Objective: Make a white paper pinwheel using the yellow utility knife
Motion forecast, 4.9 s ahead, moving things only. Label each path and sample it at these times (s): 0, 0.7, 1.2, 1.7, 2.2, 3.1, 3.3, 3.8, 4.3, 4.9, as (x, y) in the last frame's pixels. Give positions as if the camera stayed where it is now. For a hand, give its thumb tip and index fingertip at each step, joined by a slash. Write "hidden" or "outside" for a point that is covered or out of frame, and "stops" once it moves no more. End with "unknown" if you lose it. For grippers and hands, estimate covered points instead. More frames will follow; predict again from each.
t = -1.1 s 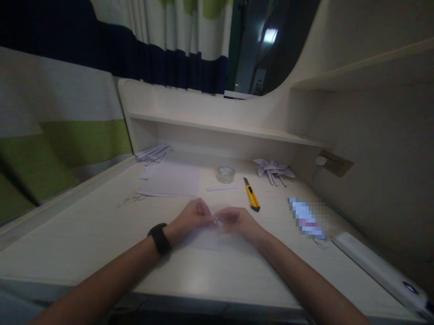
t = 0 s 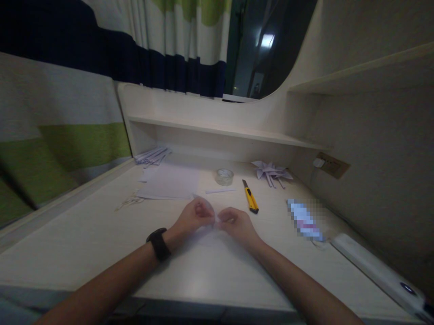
right hand: (215, 225)/(218, 218) (221, 221)/(218, 220) (221, 223)/(219, 222) (221, 225)/(217, 224) (221, 224)/(219, 220) (221, 234)/(224, 227) (221, 234)/(223, 227) (219, 234)/(219, 227) (220, 230)/(222, 223) (221, 225)/(223, 219)

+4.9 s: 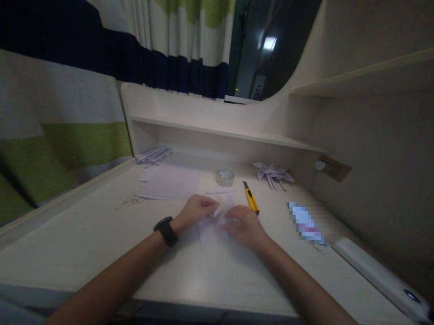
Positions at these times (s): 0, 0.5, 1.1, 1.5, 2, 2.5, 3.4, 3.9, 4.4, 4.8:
left hand: (219, 206)/(220, 211) (219, 211)/(221, 205) (218, 212)/(221, 205) (220, 212)/(221, 205) (219, 212)/(221, 205) (218, 212)/(217, 203) (222, 213)/(218, 203) (219, 214)/(219, 204) (224, 213)/(221, 202) (224, 215)/(221, 205)
right hand: (222, 227)/(224, 220) (221, 228)/(223, 222) (221, 227)/(223, 222) (220, 228)/(223, 223) (221, 228)/(223, 222) (222, 224)/(224, 220) (223, 222)/(228, 215) (223, 219)/(226, 211) (224, 216)/(226, 209) (223, 216)/(227, 205)

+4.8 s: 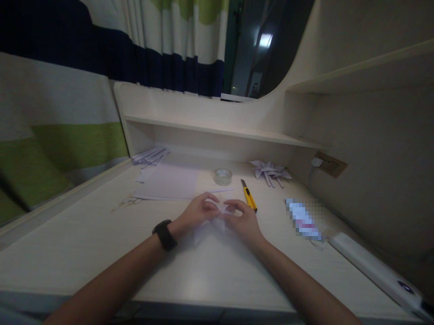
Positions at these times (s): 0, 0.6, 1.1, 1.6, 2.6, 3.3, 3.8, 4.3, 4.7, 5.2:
white paper pinwheel head: (220, 215) (217, 216) (220, 200) (214, 205) (212, 208) (213, 207) (217, 206) (216, 199) stops
left hand: (222, 213)/(218, 204) (223, 218)/(219, 206) (209, 197)/(201, 190) (208, 198)/(204, 190) (206, 195)/(207, 198) (208, 194)/(211, 194) (211, 203)/(217, 197) (209, 197)/(213, 193) (210, 200)/(214, 195) (211, 201)/(215, 195)
right hand: (221, 215)/(225, 204) (224, 214)/(225, 210) (235, 200)/(239, 194) (226, 213)/(228, 199) (229, 222)/(226, 220) (228, 221)/(222, 220) (222, 219)/(219, 210) (220, 214)/(218, 205) (219, 216)/(215, 209) (218, 216)/(215, 208)

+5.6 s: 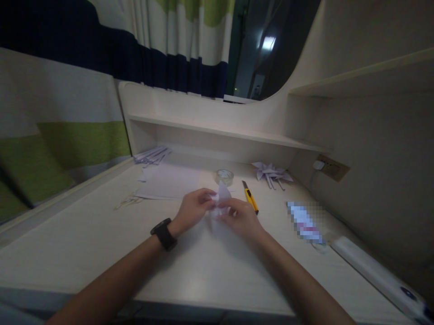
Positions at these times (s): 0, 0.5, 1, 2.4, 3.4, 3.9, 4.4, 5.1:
white paper pinwheel head: (220, 200) (218, 206) (220, 203) (221, 203) (225, 192) stops
left hand: (214, 202)/(217, 195) (215, 202)/(213, 195) (216, 199)/(208, 193) (217, 200)/(214, 195) (204, 191)/(203, 187) (217, 204)/(224, 194) unknown
right hand: (218, 217)/(218, 207) (216, 213)/(218, 201) (216, 213)/(220, 198) (218, 212)/(221, 199) (228, 199)/(235, 190) (235, 194)/(237, 196) (233, 200)/(230, 199) (234, 203)/(230, 200)

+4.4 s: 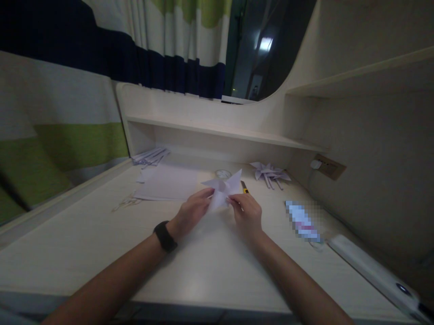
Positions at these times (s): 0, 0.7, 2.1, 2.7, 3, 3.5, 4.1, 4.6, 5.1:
white paper pinwheel head: (223, 190) (225, 191) (224, 192) (226, 193) (222, 196) (219, 198) (225, 194) (255, 190) (254, 192)
right hand: (231, 200)/(228, 199) (232, 203)/(228, 200) (232, 203)/(227, 202) (233, 202)/(228, 201) (229, 202)/(225, 201) (226, 206)/(221, 205) (229, 200)/(227, 201) (261, 191)/(258, 189) (258, 193)/(255, 192)

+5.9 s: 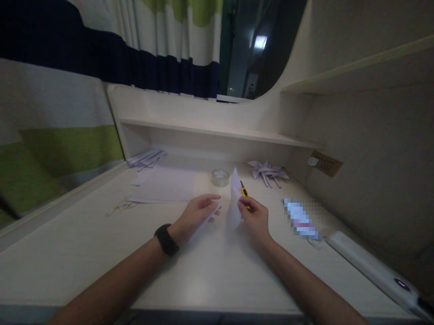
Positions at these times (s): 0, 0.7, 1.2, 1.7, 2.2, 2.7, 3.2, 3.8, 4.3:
rolled white paper stick: (207, 219) (205, 223) (207, 228) (212, 237) (210, 226) (218, 234) (216, 229) hidden hidden
left hand: (219, 204)/(221, 200) (222, 203)/(226, 202) (223, 206)/(229, 202) (224, 205)/(228, 202) (225, 206)/(227, 215) (224, 207)/(228, 214) (223, 206)/(232, 200) (222, 206)/(229, 199) (218, 201)/(221, 205)
right hand: (239, 201)/(236, 202) (237, 204)/(235, 204) (239, 209)/(235, 205) (237, 212)/(233, 208) (238, 211)/(233, 208) (239, 212)/(233, 211) (240, 204)/(236, 206) stops

